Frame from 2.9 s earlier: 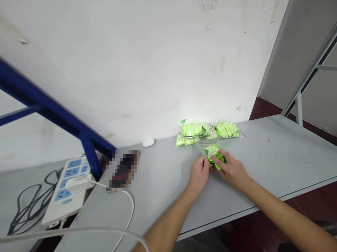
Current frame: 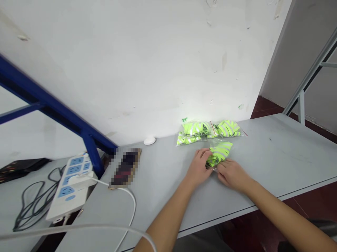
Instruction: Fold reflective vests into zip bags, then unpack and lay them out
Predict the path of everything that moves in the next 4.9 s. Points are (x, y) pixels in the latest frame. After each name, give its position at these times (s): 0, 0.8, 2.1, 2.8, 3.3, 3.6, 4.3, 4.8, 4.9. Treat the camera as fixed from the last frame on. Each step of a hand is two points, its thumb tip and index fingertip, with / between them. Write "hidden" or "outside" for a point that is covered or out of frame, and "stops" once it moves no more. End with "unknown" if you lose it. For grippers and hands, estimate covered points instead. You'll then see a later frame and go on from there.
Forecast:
clear zip bag with neon reflective vest: (219, 154) (225, 151) (222, 166) (222, 171) (218, 182) (219, 180) (214, 169) (208, 161) (207, 150)
left hand: (212, 165)/(214, 156) (219, 169)/(217, 174) (221, 168)/(221, 167) (233, 189)/(228, 160) (215, 156)/(213, 153) (211, 152)/(206, 147) (201, 144)/(206, 145) (199, 142)/(204, 142) (198, 142)/(203, 139)
right hand: (219, 170)/(220, 175) (230, 166)/(230, 159) (245, 166)/(243, 169) (237, 158)/(240, 154) (235, 166)/(240, 169) (231, 154)/(234, 159) (216, 143)/(220, 147) (211, 156)/(205, 151) (209, 158)/(203, 150)

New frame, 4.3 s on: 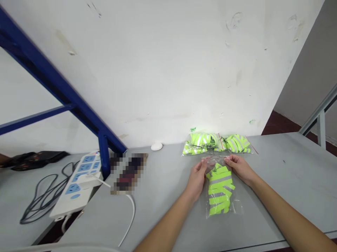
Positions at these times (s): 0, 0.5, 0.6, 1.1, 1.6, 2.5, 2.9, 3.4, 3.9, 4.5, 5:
clear zip bag with neon reflective vest: (220, 188) (215, 180) (215, 167) (215, 171) (214, 169) (206, 172) (206, 171) (209, 173) (220, 204) (217, 191) (217, 193)
left hand: (208, 159)/(213, 159) (207, 157)/(212, 157) (206, 159)/(212, 155) (216, 169)/(221, 169) (215, 177)/(221, 162) (226, 190)/(230, 172) (198, 170)/(209, 164) (196, 169)/(210, 163) (202, 155)/(216, 164) (202, 155)/(211, 164) (202, 155)/(211, 165)
right hand: (225, 159)/(229, 164) (219, 175)/(212, 168) (216, 177)/(210, 166) (215, 177)/(212, 162) (221, 171)/(215, 161) (223, 173)/(225, 172) (222, 173)/(222, 172) (225, 173)/(224, 175) (228, 162)/(229, 169) (224, 160)/(227, 165) (226, 161)/(229, 165)

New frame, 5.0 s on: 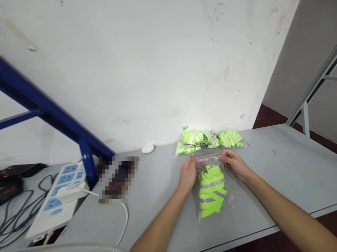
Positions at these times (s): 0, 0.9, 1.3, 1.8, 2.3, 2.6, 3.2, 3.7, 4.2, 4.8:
clear zip bag with neon reflective vest: (212, 189) (217, 192) (218, 195) (218, 197) (218, 195) (218, 195) (217, 190) (218, 192) (217, 197) (217, 195)
left hand: (194, 153)/(205, 162) (201, 155)/(209, 170) (207, 158)/(210, 170) (216, 166)/(214, 168) (214, 165)/(212, 166) (213, 164)/(212, 166) (207, 160)/(206, 163) (211, 163)/(211, 164) (215, 165)/(213, 168) (211, 163)/(210, 168)
right hand: (219, 156)/(223, 160) (217, 161)/(222, 166) (214, 164)/(221, 168) (214, 165)/(219, 169) (214, 163)/(220, 167) (215, 162)/(220, 167) (217, 159)/(223, 164) (216, 161)/(220, 165) (213, 169)/(214, 169) (214, 165)/(216, 168)

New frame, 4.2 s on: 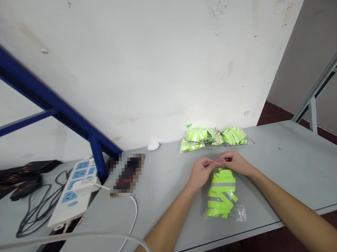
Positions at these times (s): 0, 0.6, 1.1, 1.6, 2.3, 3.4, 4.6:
clear zip bag with neon reflective vest: (222, 192) (221, 190) (219, 185) (219, 176) (224, 171) (229, 177) (217, 132)
left hand: (219, 161)/(217, 164) (215, 160)/(214, 164) (209, 155)/(210, 162) (202, 152)/(204, 151) (224, 171)/(223, 159) (225, 191)/(226, 164) (206, 161)/(211, 148)
right hand: (217, 164)/(218, 165) (219, 161)/(220, 164) (227, 157)/(230, 161) (231, 157)/(239, 160) (223, 169)/(219, 157) (238, 186)/(228, 165) (241, 140)/(240, 129)

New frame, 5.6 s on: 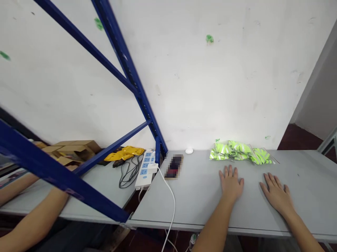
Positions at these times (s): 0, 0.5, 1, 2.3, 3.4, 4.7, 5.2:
clear zip bag with neon reflective vest: (240, 148) (240, 148) (240, 148) (240, 148) (240, 148) (247, 171) (240, 187)
left hand: (244, 178)/(236, 167) (243, 176)/(236, 166) (242, 177)/(236, 166) (231, 177)/(226, 169) (231, 183)/(227, 173) (226, 178)/(228, 173) (236, 185)/(229, 173)
right hand: (263, 184)/(266, 175) (255, 157)/(256, 149) (255, 168)/(261, 160) (256, 187)/(259, 175) (258, 186)/(260, 177) (255, 176)/(246, 164) (247, 201)/(243, 178)

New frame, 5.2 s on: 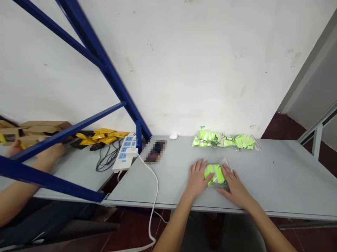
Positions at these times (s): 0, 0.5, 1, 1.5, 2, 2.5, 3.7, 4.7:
clear zip bag with neon reflective vest: (216, 174) (216, 169) (216, 170) (207, 160) (205, 161) (206, 164) stops
left hand: (212, 173)/(207, 162) (229, 175)/(223, 161) (222, 179)/(218, 162) (207, 165)/(210, 157) (221, 157)/(219, 161) (220, 160)/(219, 164) (220, 164)/(218, 167) (220, 167)/(219, 171)
right hand: (219, 187)/(220, 167) (227, 178)/(233, 162) (232, 175)/(227, 170) (220, 160)/(222, 167) (218, 166)/(221, 170) (218, 166)/(223, 171) (220, 168)/(223, 173) (220, 168)/(223, 173)

